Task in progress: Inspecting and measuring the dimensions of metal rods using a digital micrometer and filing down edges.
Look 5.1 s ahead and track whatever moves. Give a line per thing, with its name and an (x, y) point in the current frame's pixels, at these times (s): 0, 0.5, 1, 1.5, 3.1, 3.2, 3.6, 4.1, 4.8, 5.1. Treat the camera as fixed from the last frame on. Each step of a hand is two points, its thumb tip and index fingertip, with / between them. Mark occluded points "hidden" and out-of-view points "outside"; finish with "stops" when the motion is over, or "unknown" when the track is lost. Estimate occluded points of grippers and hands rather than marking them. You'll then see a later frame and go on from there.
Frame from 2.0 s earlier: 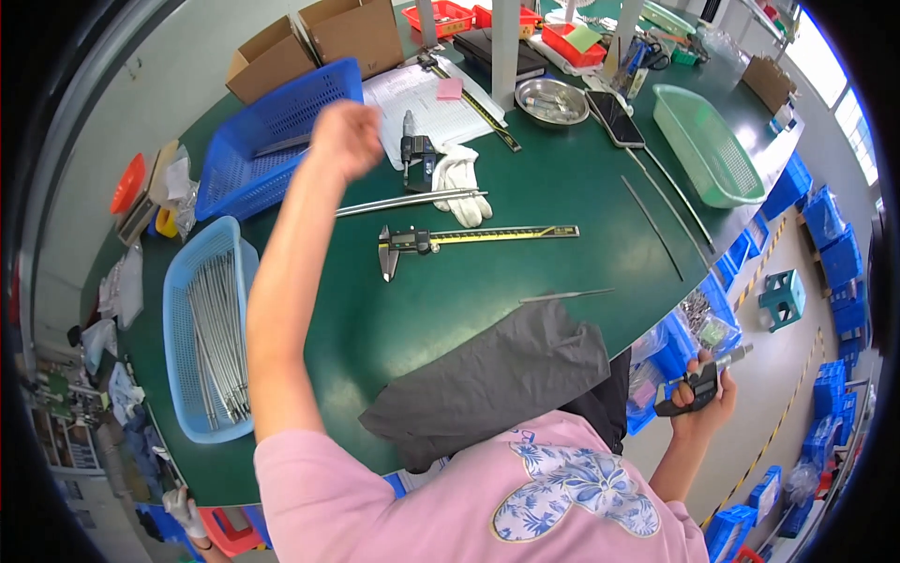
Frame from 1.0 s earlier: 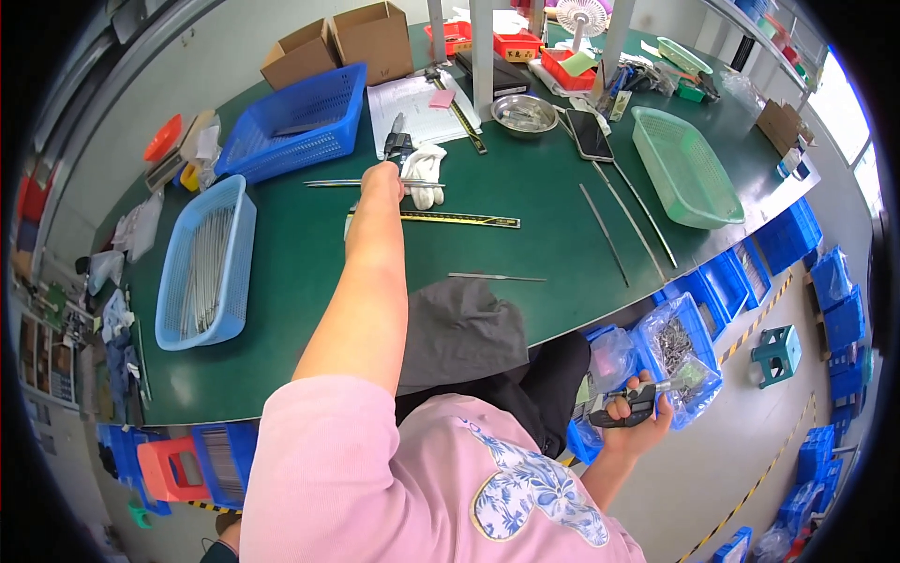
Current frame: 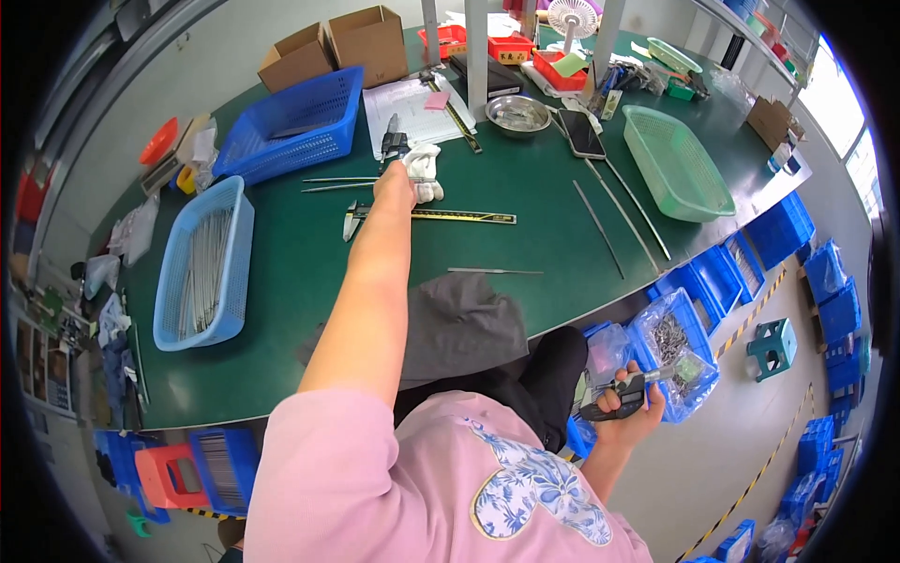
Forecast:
digital micrometer: (627, 393) (599, 356) (585, 324) (577, 325) (573, 327) stops
steel rod with stepped ends: (368, 184) (404, 191) (452, 267) (455, 271) hidden hidden (479, 289) stops
left hand: (399, 163)/(403, 174) (412, 204)/(423, 212) (474, 314)/(473, 316) (485, 324)/(481, 325) unknown
right hand: (657, 385)/(633, 361) (646, 336)/(600, 324) (637, 287)/(559, 299) (626, 284)/(544, 314) (629, 286)/(534, 307) (629, 288)/(534, 309) (616, 288)/(524, 311) (623, 290)/(537, 306) (619, 293)/(535, 312) (616, 291)/(528, 312)

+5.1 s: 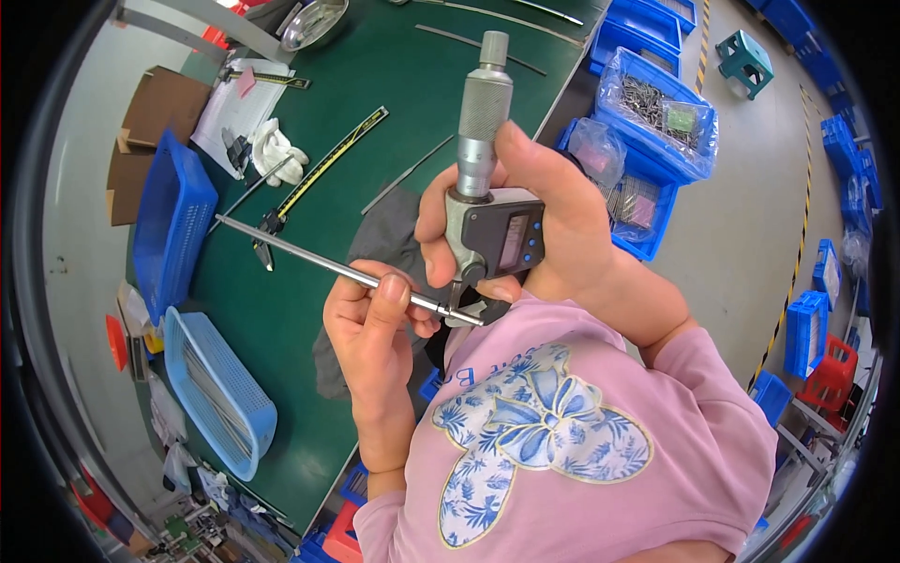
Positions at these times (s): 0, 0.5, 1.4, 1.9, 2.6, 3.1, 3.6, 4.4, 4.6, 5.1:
digital micrometer: (489, 211) (487, 138) (466, 207) (506, 194) (494, 212) (485, 223) (477, 219) (480, 220) stops
steel rod with stepped ends: (345, 270) (323, 268) (328, 296) (340, 289) (343, 284) (347, 286) stops
left hand: (391, 276)/(396, 279) (334, 335)/(345, 350) (371, 260)/(378, 226) (374, 282)/(408, 279) (389, 280)/(418, 284) (389, 283)/(416, 290) (377, 283)/(405, 289) (382, 285)/(409, 293) stops
right hand: (511, 115)/(426, 228) (477, 114)/(450, 136) (445, 191)/(439, 193) (536, 89)/(445, 201) (520, 95)/(433, 217) (522, 102)/(431, 238) (494, 119)/(425, 240) (500, 116)/(420, 243) (510, 113)/(428, 231) (509, 115)/(427, 241)

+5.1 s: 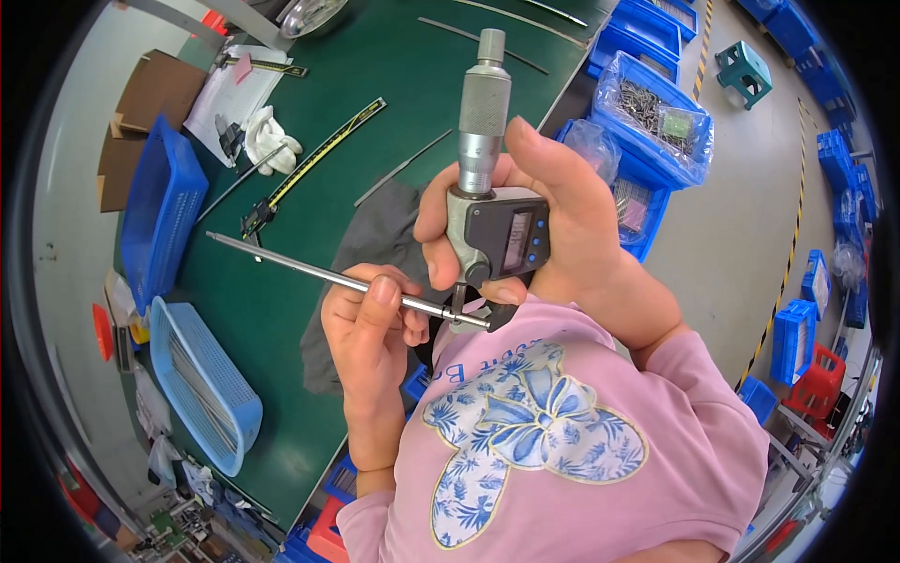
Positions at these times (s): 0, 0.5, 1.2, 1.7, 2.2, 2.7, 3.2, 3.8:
digital micrometer: (492, 208) (499, 203) (487, 193) (637, 199) (684, 238) (632, 179) (530, 198) (492, 210)
steel rod with stepped ends: (345, 280) (342, 278) (332, 271) (136, 201) (182, 183) hidden hidden hidden
steel rod with stepped ends: (239, 180) (239, 180) (239, 180) (239, 180) (239, 180) (249, 174) (251, 214) (284, 279)
left hand: (379, 278)/(405, 288) (379, 279)/(406, 289) (376, 272)/(399, 280) (147, 170)/(144, 174) (158, 174)/(163, 177) (240, 175)/(252, 184) (219, 209)/(233, 218) (287, 281)/(305, 243)
right hand: (521, 106)/(429, 231) (516, 106)/(438, 209) (507, 97)/(428, 201) (666, 158)/(616, 154) (717, 207)/(678, 183) (654, 147)/(605, 137) (507, 198)/(501, 178) (457, 257)/(447, 214)

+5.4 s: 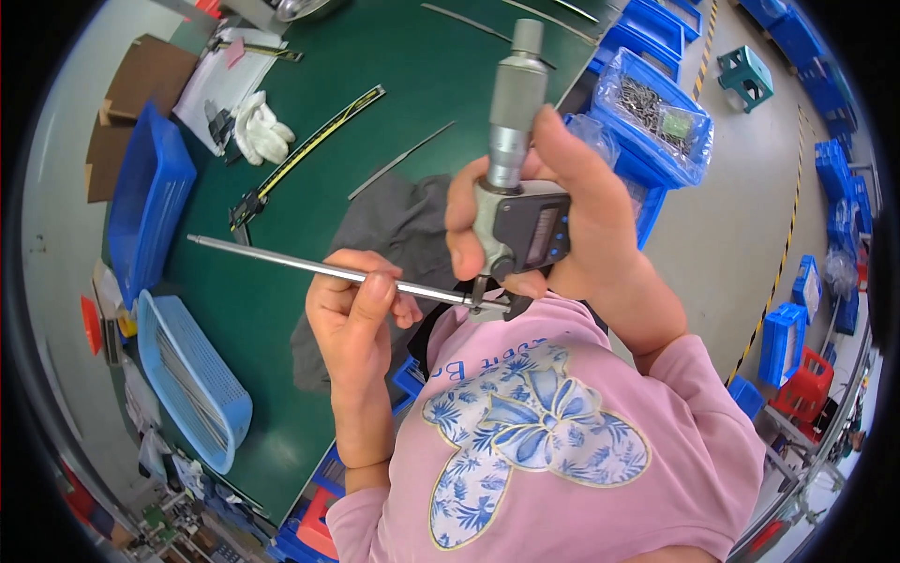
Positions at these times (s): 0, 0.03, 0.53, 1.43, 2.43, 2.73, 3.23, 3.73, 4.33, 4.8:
digital micrometer: (516, 201) (518, 202) (514, 205) (511, 206) (520, 202) (520, 209) (519, 212) (527, 192) (497, 104) (484, 171)
steel rod with stepped ends: (346, 273) (348, 274) (348, 274) (347, 276) (348, 282) (349, 282) (352, 282) (343, 280) (362, 282) (294, 286)
left hand: (378, 273)/(386, 270) (377, 273)/(385, 271) (369, 273)/(382, 273) (364, 276)/(377, 274) (370, 285)/(378, 283) (368, 285)/(378, 283) (370, 286)/(379, 283) (354, 277)/(379, 289) (313, 346)/(326, 370) (350, 277)/(329, 221)
right hand: (560, 94)/(454, 208) (559, 95)/(454, 209) (533, 114)/(462, 211) (536, 106)/(447, 217) (544, 115)/(463, 209) (544, 121)/(464, 221) (551, 112)/(452, 225) (556, 95)/(466, 188) (465, 100)/(461, 91) (457, 162)/(455, 156)

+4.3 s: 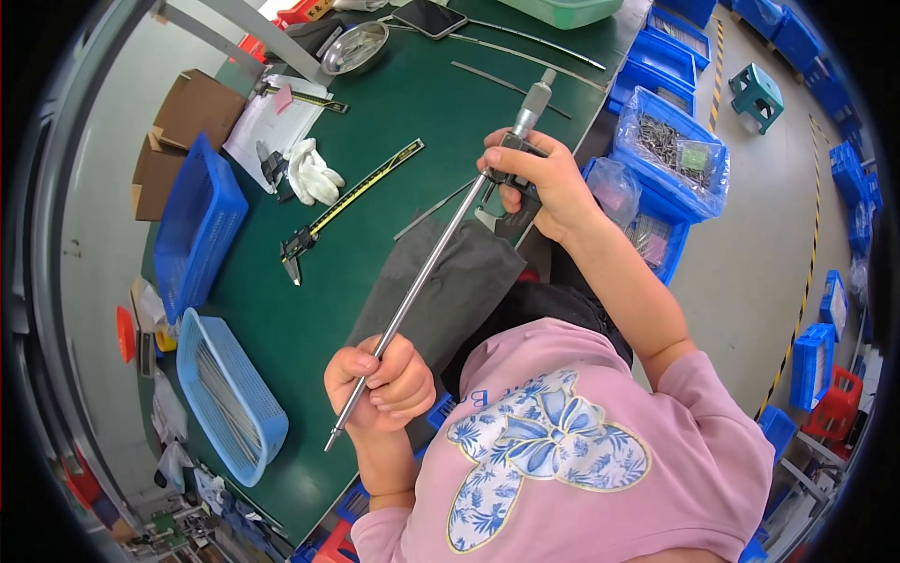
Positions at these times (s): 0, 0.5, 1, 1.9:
digital micrometer: (517, 155) (509, 214) (545, 231) (529, 235)
steel rod with stepped ends: (408, 303) (350, 305) (375, 319) (377, 315)
left hand: (361, 358)/(370, 381) (396, 301)/(378, 255) (414, 318)/(454, 323) (428, 319)/(464, 327)
right hand: (491, 153)/(488, 144) (486, 207)/(484, 202) (566, 141)/(497, 229) (547, 146)/(475, 239)

